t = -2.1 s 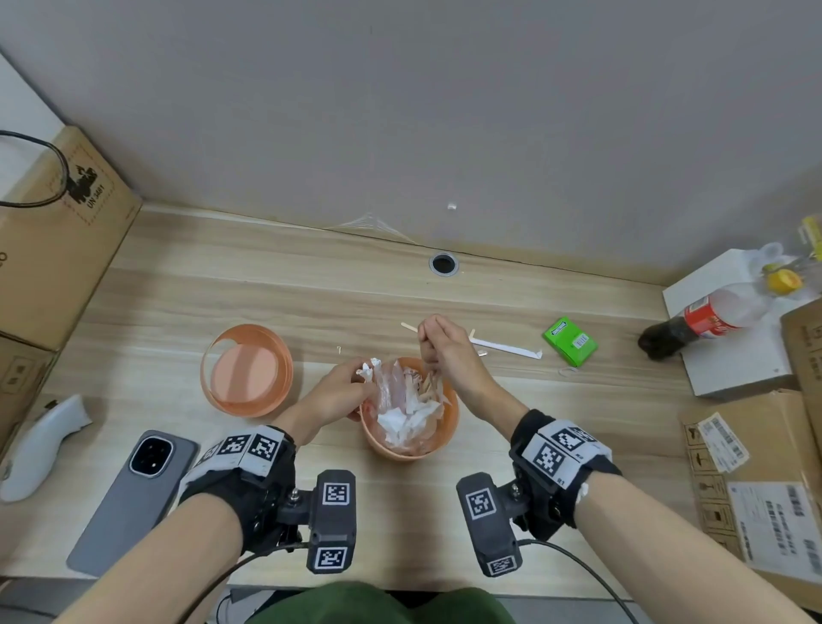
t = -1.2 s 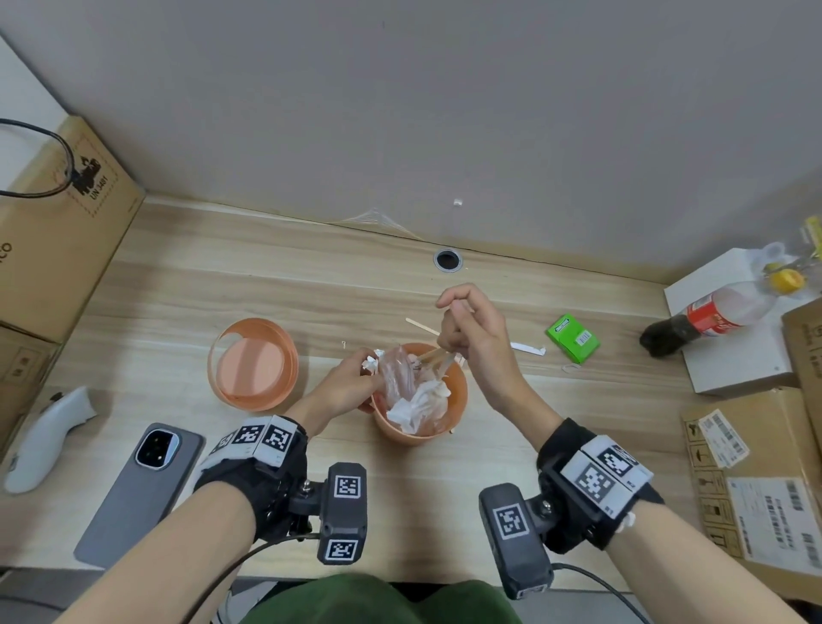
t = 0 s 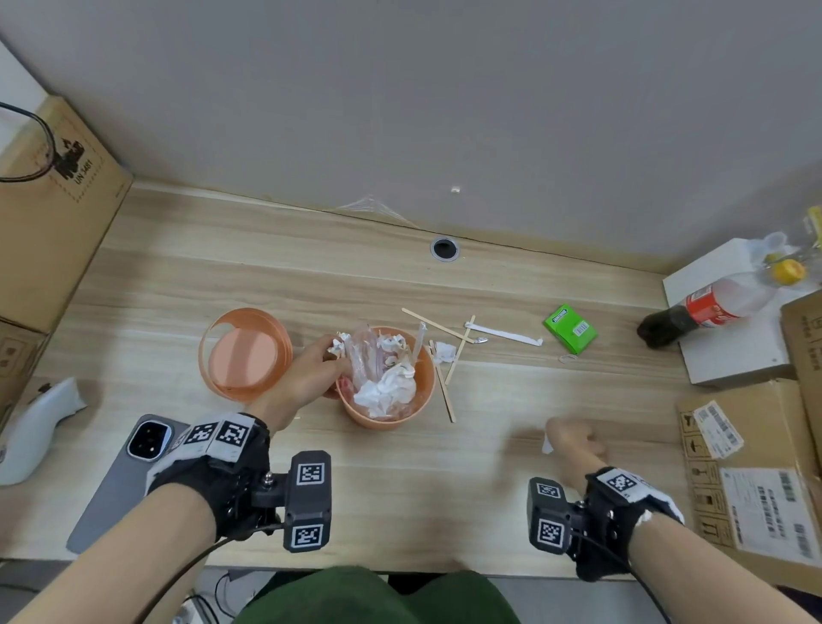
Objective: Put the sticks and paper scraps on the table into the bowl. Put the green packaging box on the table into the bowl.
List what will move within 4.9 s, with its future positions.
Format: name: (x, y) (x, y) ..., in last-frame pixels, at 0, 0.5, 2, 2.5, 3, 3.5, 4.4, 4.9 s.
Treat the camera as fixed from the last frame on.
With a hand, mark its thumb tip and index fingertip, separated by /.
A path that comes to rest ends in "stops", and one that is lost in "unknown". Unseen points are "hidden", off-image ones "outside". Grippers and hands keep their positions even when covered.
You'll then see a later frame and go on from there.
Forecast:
orange bowl: (385, 380) (384, 378) (392, 379) (392, 381) (392, 382) (390, 386) (398, 403) (401, 404)
green packaging box: (570, 328) (570, 328) (416, 342) (400, 375) (400, 375) (409, 390) (408, 414) (440, 428)
long white paper wrapper: (505, 335) (505, 335) (505, 335) (505, 335) (461, 355) (455, 351) (448, 347) (448, 347)
white paper scrap: (547, 444) (465, 389) stops
left hand: (348, 370)/(359, 350) (345, 369)/(357, 355) (360, 371)/(370, 357) (353, 377)/(363, 365) (354, 378)/(362, 365) (358, 381)/(360, 357) (342, 370)/(350, 355) (284, 427)/(293, 411)
right hand: (551, 430)/(580, 434) (526, 355)/(526, 336) (431, 373)/(435, 327) (495, 408)/(499, 393) (447, 344)/(456, 336) (413, 393)/(398, 373) (419, 384)/(394, 381) (430, 386)/(432, 381)

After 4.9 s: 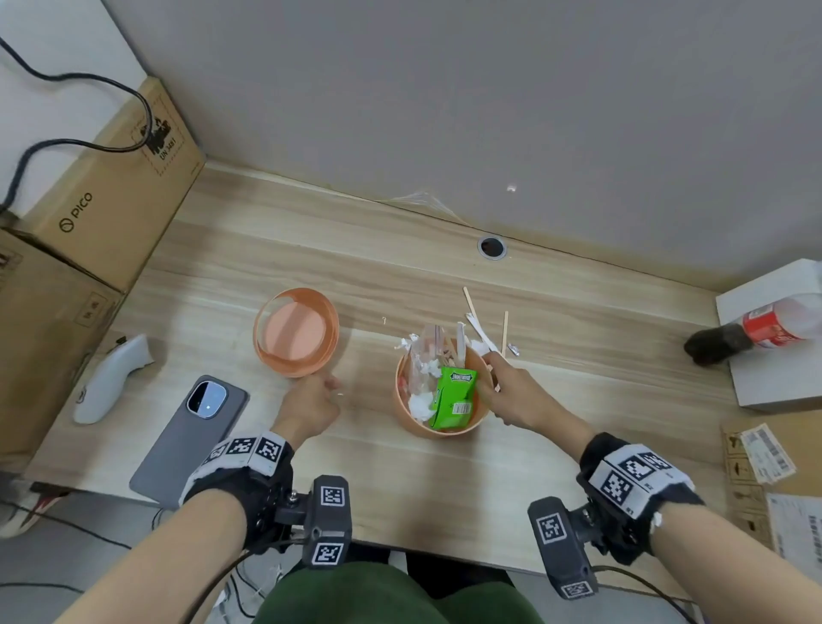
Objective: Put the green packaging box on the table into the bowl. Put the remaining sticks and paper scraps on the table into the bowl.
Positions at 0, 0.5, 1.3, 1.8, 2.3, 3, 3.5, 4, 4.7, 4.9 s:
orange bowl: (443, 390) (469, 412) (479, 413) (478, 413) (477, 410) (467, 415) (430, 400) (431, 404) (431, 399) (442, 386)
long white paper wrapper: (484, 336) (484, 336) (484, 336) (484, 336) (484, 336) (484, 336) (484, 336) (490, 334) (499, 332) (536, 316)
wooden sticks with crumpled paper scrap: (480, 349) (480, 349) (480, 349) (480, 349) (480, 349) (480, 349) (480, 349) (464, 345) (479, 365) (479, 365)
white paper scrap: (504, 385) (504, 385) (504, 385) (504, 385) (504, 385) (504, 385) (504, 385) (513, 383) (526, 379) (531, 378)
left hand: (328, 401)/(336, 387) (344, 382)/(346, 389) (375, 320)/(377, 307) (385, 309)/(388, 317) (459, 357)/(461, 354) (434, 401)/(440, 380) (398, 374)/(414, 360) (391, 382)/(395, 361) (394, 378)/(393, 366) (407, 368)/(409, 361)
right hand: (474, 376)/(475, 371) (504, 404)/(499, 395) (517, 399)/(509, 391) (516, 398)/(510, 391) (516, 394)/(508, 394) (509, 415)/(501, 409) (506, 377)/(533, 358) (460, 363)/(465, 327) (503, 341)/(491, 338) (517, 316)/(511, 308)

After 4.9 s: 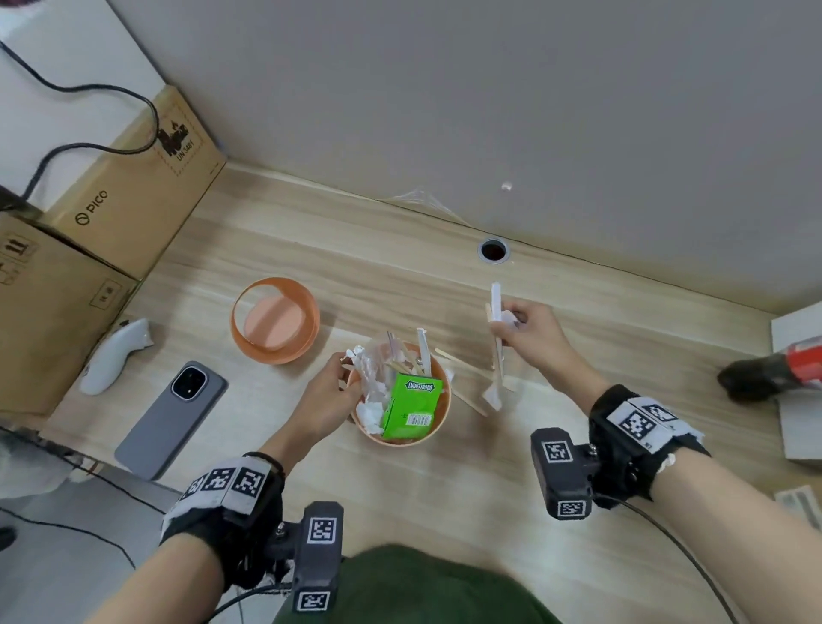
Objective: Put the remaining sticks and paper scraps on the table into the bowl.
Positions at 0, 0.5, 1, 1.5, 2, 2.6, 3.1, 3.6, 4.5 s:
orange bowl: (401, 395) (412, 386) (400, 385) (356, 398) (355, 398) (354, 400) (372, 398) (370, 403) (362, 404)
long white paper wrapper: (496, 328) (436, 341) (418, 334) (370, 352) stops
wooden sticks with crumpled paper scrap: (457, 376) (457, 376) (457, 376) (457, 376) (436, 355) (486, 367) (423, 294) (396, 362) (354, 351)
white paper scrap: (493, 396) (466, 389) (435, 381) (402, 393) stops
left hand: (362, 372)/(368, 365) (377, 375)/(387, 363) (370, 377)/(381, 361) (329, 387)/(335, 370) (322, 389)/(333, 371) (322, 383)/(333, 371) (338, 378)/(352, 370) (338, 386)/(348, 374) (332, 379)/(339, 373)
right hand: (491, 326)/(483, 317) (437, 357)/(441, 355) (430, 399)/(411, 365) (464, 377)/(476, 362) (453, 363)/(445, 353) (497, 370)/(493, 369) (413, 302)/(415, 299) (392, 372)/(390, 358) (491, 406)/(486, 405)

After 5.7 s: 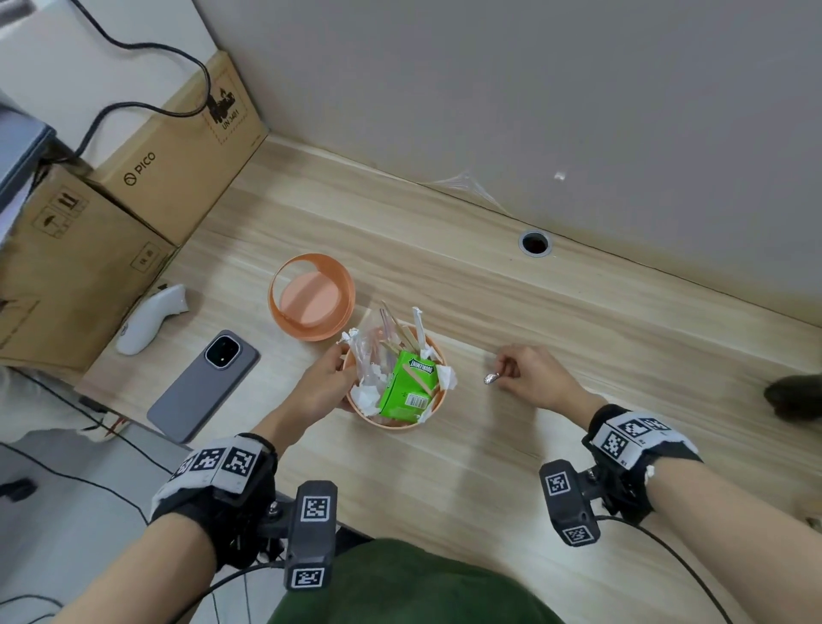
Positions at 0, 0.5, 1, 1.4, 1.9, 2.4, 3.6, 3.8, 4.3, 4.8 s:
orange bowl: (396, 378) (392, 381) (393, 379) (400, 384) (397, 387) (397, 387) (397, 387) (397, 387) (383, 393) (370, 394)
small foil scrap: (491, 378) (487, 379) (505, 337) hidden hidden hidden hidden hidden hidden hidden
left hand: (364, 358)/(372, 349) (358, 361)/(366, 352) (360, 361)/(366, 350) (371, 359)/(373, 347) (346, 335)/(359, 332) (371, 329)/(368, 327) (380, 345)/(377, 363) (382, 346)/(371, 335) (373, 341)/(372, 343) (364, 373)/(370, 351)
right hand: (501, 383)/(499, 378) (499, 378)/(492, 381) (504, 352)/(508, 351) (401, 351)/(384, 349) (440, 333)/(425, 335) (427, 370)/(427, 358) (434, 407)/(425, 397) (430, 407)/(421, 386) (421, 370)/(420, 382) (437, 357)/(439, 382)

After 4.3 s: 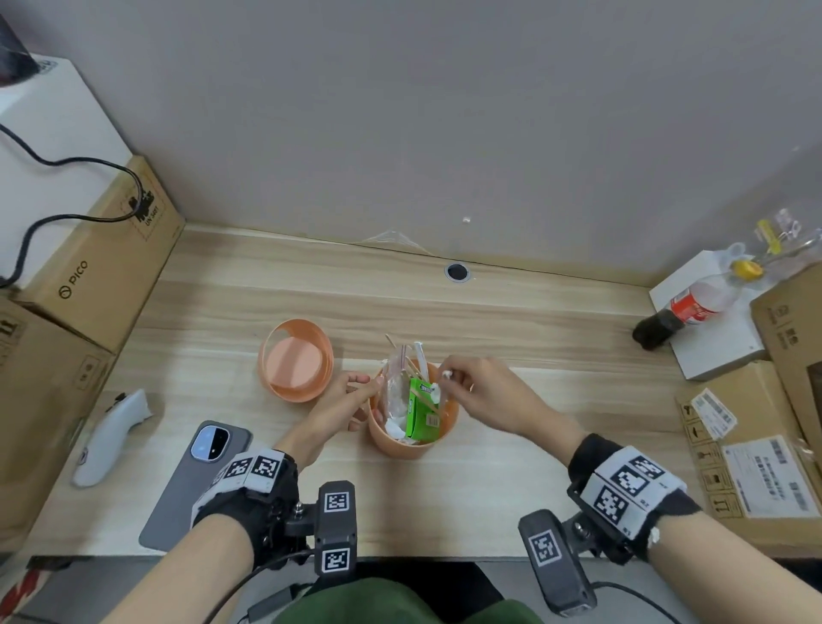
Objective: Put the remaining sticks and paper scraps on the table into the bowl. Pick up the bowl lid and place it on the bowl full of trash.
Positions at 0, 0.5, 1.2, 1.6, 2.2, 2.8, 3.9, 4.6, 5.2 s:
orange bowl: (411, 412) (413, 410) (429, 414) stops
orange bowl lid: (295, 360) (295, 360) (295, 360) (303, 359) (308, 353) (308, 353) (311, 348) (332, 262) (451, 317)
left hand: (381, 376)/(374, 380) (380, 406)/(375, 388) (284, 332)/(261, 315) (306, 379)/(270, 351) (361, 416)/(361, 409) (355, 397)/(358, 409) (322, 370)/(261, 335) (296, 293)/(311, 285) (435, 273)/(447, 259)
right hand: (441, 380)/(441, 391) (445, 368)/(450, 388) (463, 386)/(456, 375) (457, 388)/(453, 385) (480, 405)/(476, 397) (481, 405)/(478, 400) (473, 417)/(474, 408) (440, 293)/(439, 267) (518, 278)/(463, 311)

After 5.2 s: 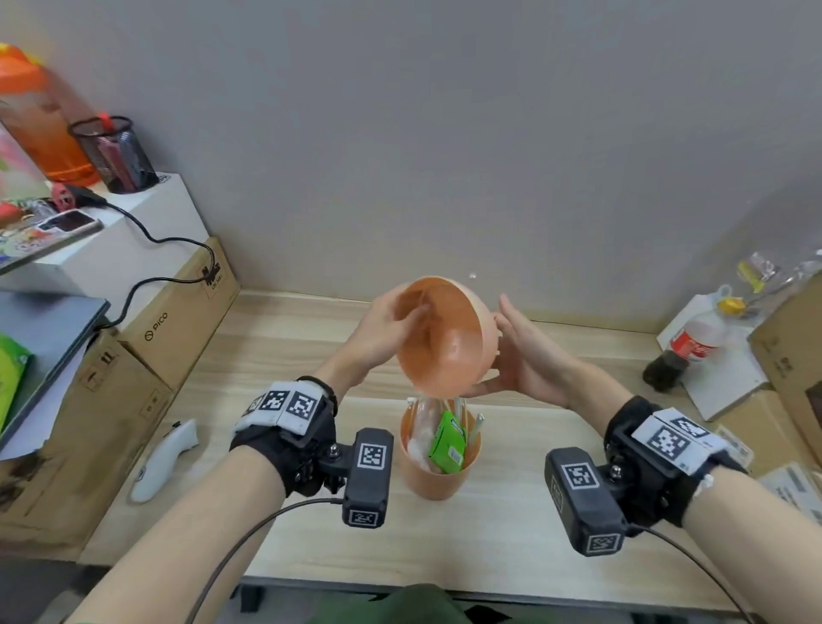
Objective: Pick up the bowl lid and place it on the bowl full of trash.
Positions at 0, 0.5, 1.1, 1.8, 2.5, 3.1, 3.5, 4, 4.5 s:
orange bowl: (439, 450) (439, 450) (439, 450) (470, 422) (473, 437) (475, 450) (477, 451) stops
orange bowl lid: (447, 337) (482, 344) (490, 347) (508, 381) (498, 395) (478, 406) stops
left hand: (429, 298)/(438, 287) (464, 299)/(477, 292) (409, 425)/(396, 420) (441, 384)/(438, 381) (473, 427)/(433, 382) (447, 428)/(442, 415) (451, 420)/(445, 415) (448, 419)/(442, 409) (449, 424)/(446, 389)
right hand: (493, 298)/(455, 330) (499, 319)/(457, 332) (499, 319)/(481, 327) (516, 355)/(501, 361) (508, 369)/(500, 363) (478, 380)/(480, 361) (479, 385)/(479, 362) (477, 393)/(473, 365) (477, 390)/(468, 364)

